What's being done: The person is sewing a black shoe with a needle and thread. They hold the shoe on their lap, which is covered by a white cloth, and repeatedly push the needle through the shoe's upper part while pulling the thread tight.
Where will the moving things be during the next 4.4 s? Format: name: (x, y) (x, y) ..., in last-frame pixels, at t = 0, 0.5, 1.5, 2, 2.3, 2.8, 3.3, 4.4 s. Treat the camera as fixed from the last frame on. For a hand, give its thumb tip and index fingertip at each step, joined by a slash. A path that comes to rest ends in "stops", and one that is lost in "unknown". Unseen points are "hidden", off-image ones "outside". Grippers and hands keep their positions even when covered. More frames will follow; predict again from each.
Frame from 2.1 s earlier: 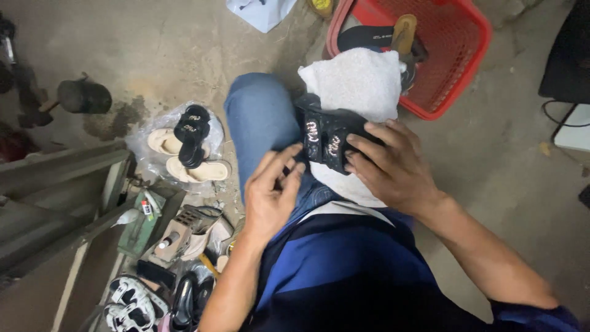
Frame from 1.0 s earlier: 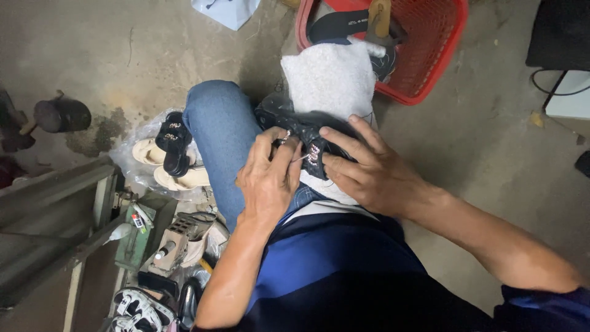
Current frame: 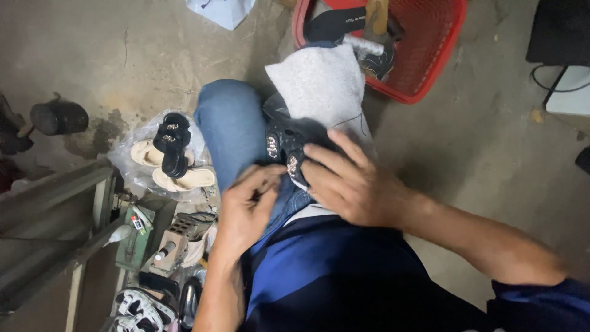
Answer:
black two-strap sandal: (295, 143) (291, 150) (290, 150) (307, 149) (310, 133) (306, 132) (301, 135) (309, 129)
sewing awl needle: (258, 194) hidden hidden (294, 212) (226, 183) (235, 181) (271, 165) (301, 140)
black sewing thread: (348, 121) (348, 121) (339, 167) (293, 154) (267, 146) hidden hidden hidden
left hand: (271, 183)/(283, 175) (281, 202)/(287, 197) (298, 206)/(302, 199) (313, 195)/(320, 184) (246, 167)/(245, 159) (247, 192)/(239, 162) (268, 184)/(276, 157) (291, 163)/(297, 141)
right hand: (312, 187)/(309, 173) (305, 243)/(294, 231) (402, 176)/(395, 177) (335, 203)/(353, 137) (335, 158)/(336, 119) (331, 161)/(332, 118) (321, 169)/(327, 118) (343, 159)/(336, 138)

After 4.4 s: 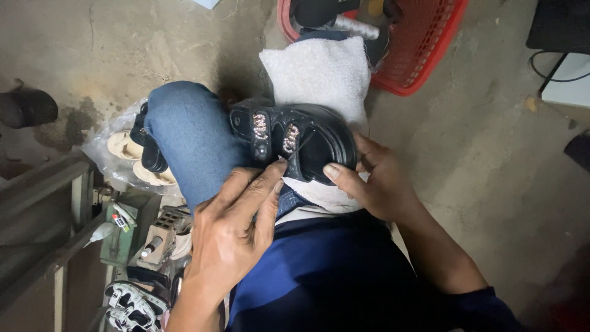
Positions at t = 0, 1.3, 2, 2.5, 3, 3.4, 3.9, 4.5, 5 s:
black two-strap sandal: (295, 140) (280, 146) (290, 135) (275, 142) (262, 180) (248, 181) (257, 174) (274, 163) (285, 164)
sewing awl needle: (284, 161) (272, 155) (284, 143) (272, 145) (220, 186) (201, 182) (213, 180) (243, 163) (255, 164)
black sewing thread: hidden hidden hidden hidden (324, 141) (324, 141) (356, 98) (302, 123) (290, 140)
left hand: (273, 188)/(279, 164) (252, 188)/(265, 160) (264, 167)/(279, 141) (260, 156)/(265, 139) (233, 190)/(233, 178) (217, 178)/(216, 174) (234, 177)/(234, 172) (257, 161)/(252, 164) (270, 168)/(263, 160)
right hand: (332, 174)/(325, 150) (292, 178)/(309, 143) (297, 167)/(319, 129) (275, 172)/(298, 132) (432, 59)/(435, 42) (280, 173)/(268, 146) (307, 125)/(294, 124) (339, 136)/(322, 125) (306, 148)/(298, 136)

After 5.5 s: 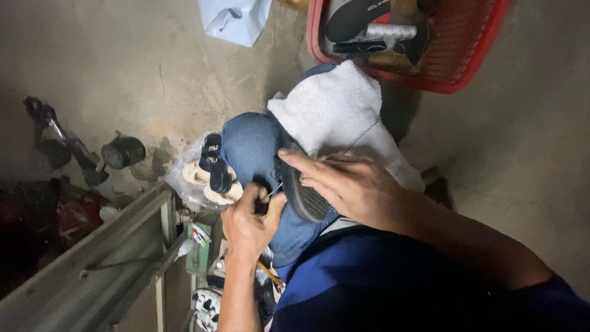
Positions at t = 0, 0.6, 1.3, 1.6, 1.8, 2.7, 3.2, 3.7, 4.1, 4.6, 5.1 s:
black two-strap sandal: (300, 184) (295, 181) (299, 173) (299, 173) (299, 173) (299, 173) (299, 173) (299, 173) (299, 175) (310, 165) (321, 149)
sewing awl needle: (269, 195) (235, 234) (238, 216) (255, 210) (251, 242) (264, 210) (265, 219) (257, 240) (284, 247) (307, 237) (327, 218)
black sewing thread: (360, 138) (257, 209) (264, 178) (264, 175) (323, 172) (321, 169) (333, 181) (301, 193) (301, 193) (332, 167) (365, 142)
left hand: (289, 195)/(266, 202) (253, 226)/(243, 235) (254, 200)/(257, 213) (270, 196)/(273, 186) (274, 232)/(278, 233) (272, 191)/(278, 190) (286, 210)/(288, 204) (276, 237)/(278, 231) (304, 235)/(307, 236) (326, 217)/(331, 216) (346, 196)/(352, 196)
right hand: (307, 180)/(282, 152) (318, 172)/(302, 153) (358, 201)/(342, 208) (357, 175)/(342, 191) (364, 162)/(347, 177) (353, 153)/(341, 168) (536, 103)/(517, 124) (447, 128)/(458, 99) (325, 179)/(314, 167) (376, 145)/(375, 159) (363, 188)/(365, 117)

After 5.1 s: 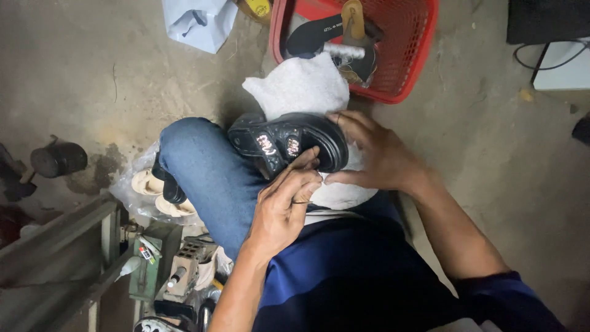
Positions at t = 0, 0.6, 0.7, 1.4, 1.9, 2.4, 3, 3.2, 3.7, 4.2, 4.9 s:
black two-strap sandal: (290, 143) (291, 140) (290, 141) (288, 141) (289, 140) (283, 142) (283, 142) (285, 142) (275, 150) (272, 146) (265, 154)
sewing awl needle: (298, 203) (306, 198) (306, 196) (231, 201) (300, 149) (295, 148) (288, 151) (288, 151) (273, 157) (272, 149) (264, 154)
black sewing thread: (337, 120) hidden hidden hidden hidden hidden hidden hidden hidden hidden (363, 108)
left hand: (316, 181)/(322, 181) (318, 174)/(324, 175) (320, 172)/(325, 173) (244, 199)/(238, 184) (291, 182)/(293, 159) (285, 183)/(287, 159) (276, 184)/(280, 163) (277, 184)/(280, 163) (258, 188)/(265, 165) (254, 178)/(267, 152) (254, 164)/(263, 146)
right hand: (329, 182)/(332, 114) (324, 173)/(352, 161) (327, 169)/(354, 162) (325, 144)/(327, 134) (322, 143)/(327, 140) (315, 146)/(323, 142) (310, 156)/(316, 146) (312, 155)/(315, 143) (291, 163)/(310, 142) (285, 162)/(303, 136) (269, 181)/(291, 144)

